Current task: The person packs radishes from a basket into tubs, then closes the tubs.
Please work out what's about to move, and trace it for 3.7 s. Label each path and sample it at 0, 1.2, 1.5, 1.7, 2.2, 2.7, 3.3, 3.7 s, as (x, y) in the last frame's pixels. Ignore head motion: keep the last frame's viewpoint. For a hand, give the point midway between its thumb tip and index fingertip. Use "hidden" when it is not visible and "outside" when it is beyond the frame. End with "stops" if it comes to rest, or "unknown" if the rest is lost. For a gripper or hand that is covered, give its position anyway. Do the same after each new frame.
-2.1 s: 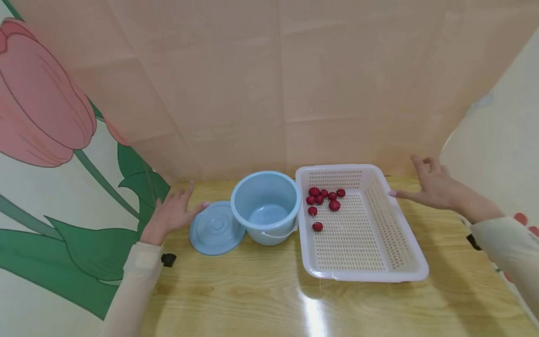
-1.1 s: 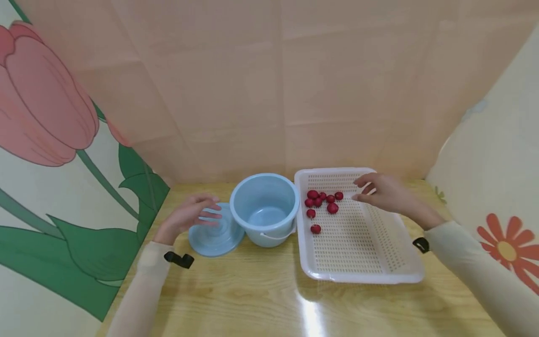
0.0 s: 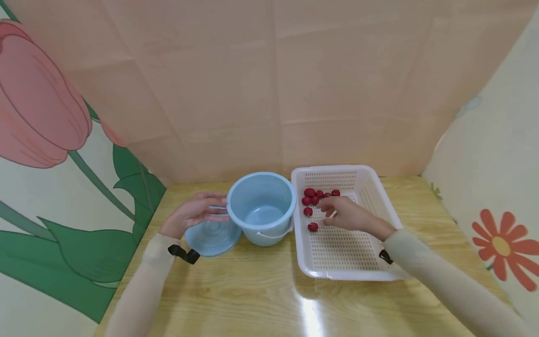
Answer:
small red radish: (312, 227) (312, 227) (312, 227) (313, 225) (312, 213) (312, 197) (304, 184) (295, 177)
right hand: (329, 216) (323, 229) (323, 230) (322, 229) (324, 215) (324, 199) (318, 185) (308, 178)

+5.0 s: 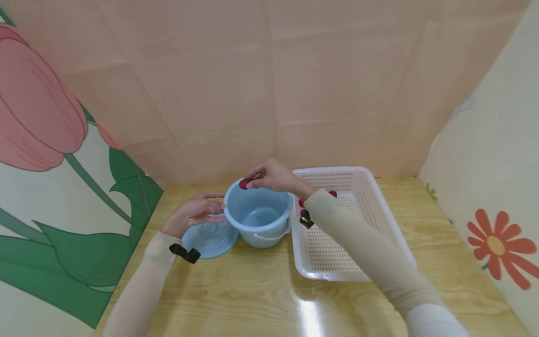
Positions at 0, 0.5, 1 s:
small red radish: (244, 183) (234, 187) (257, 212)
right hand: (255, 183) (244, 189) (254, 185)

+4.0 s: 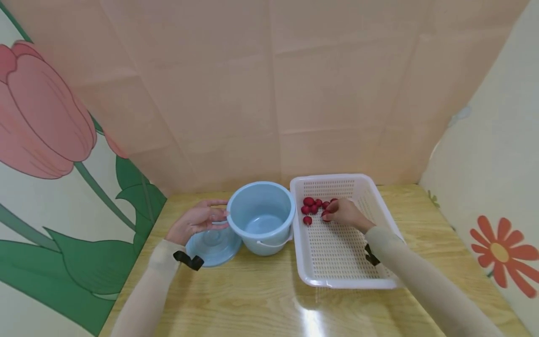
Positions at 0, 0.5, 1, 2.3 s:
small red radish: (326, 215) (325, 214) (323, 205) (314, 178)
right hand: (334, 216) (334, 214) (332, 206) (324, 178)

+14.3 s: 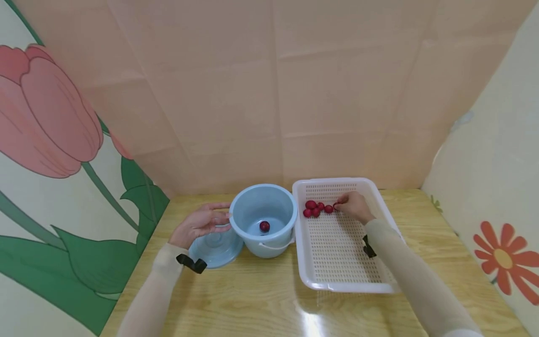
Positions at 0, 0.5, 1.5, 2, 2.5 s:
small red radish: (337, 206) (336, 200) (310, 193) (287, 194) (270, 207)
right hand: (347, 206) (345, 199) (319, 193) (296, 195) (278, 207)

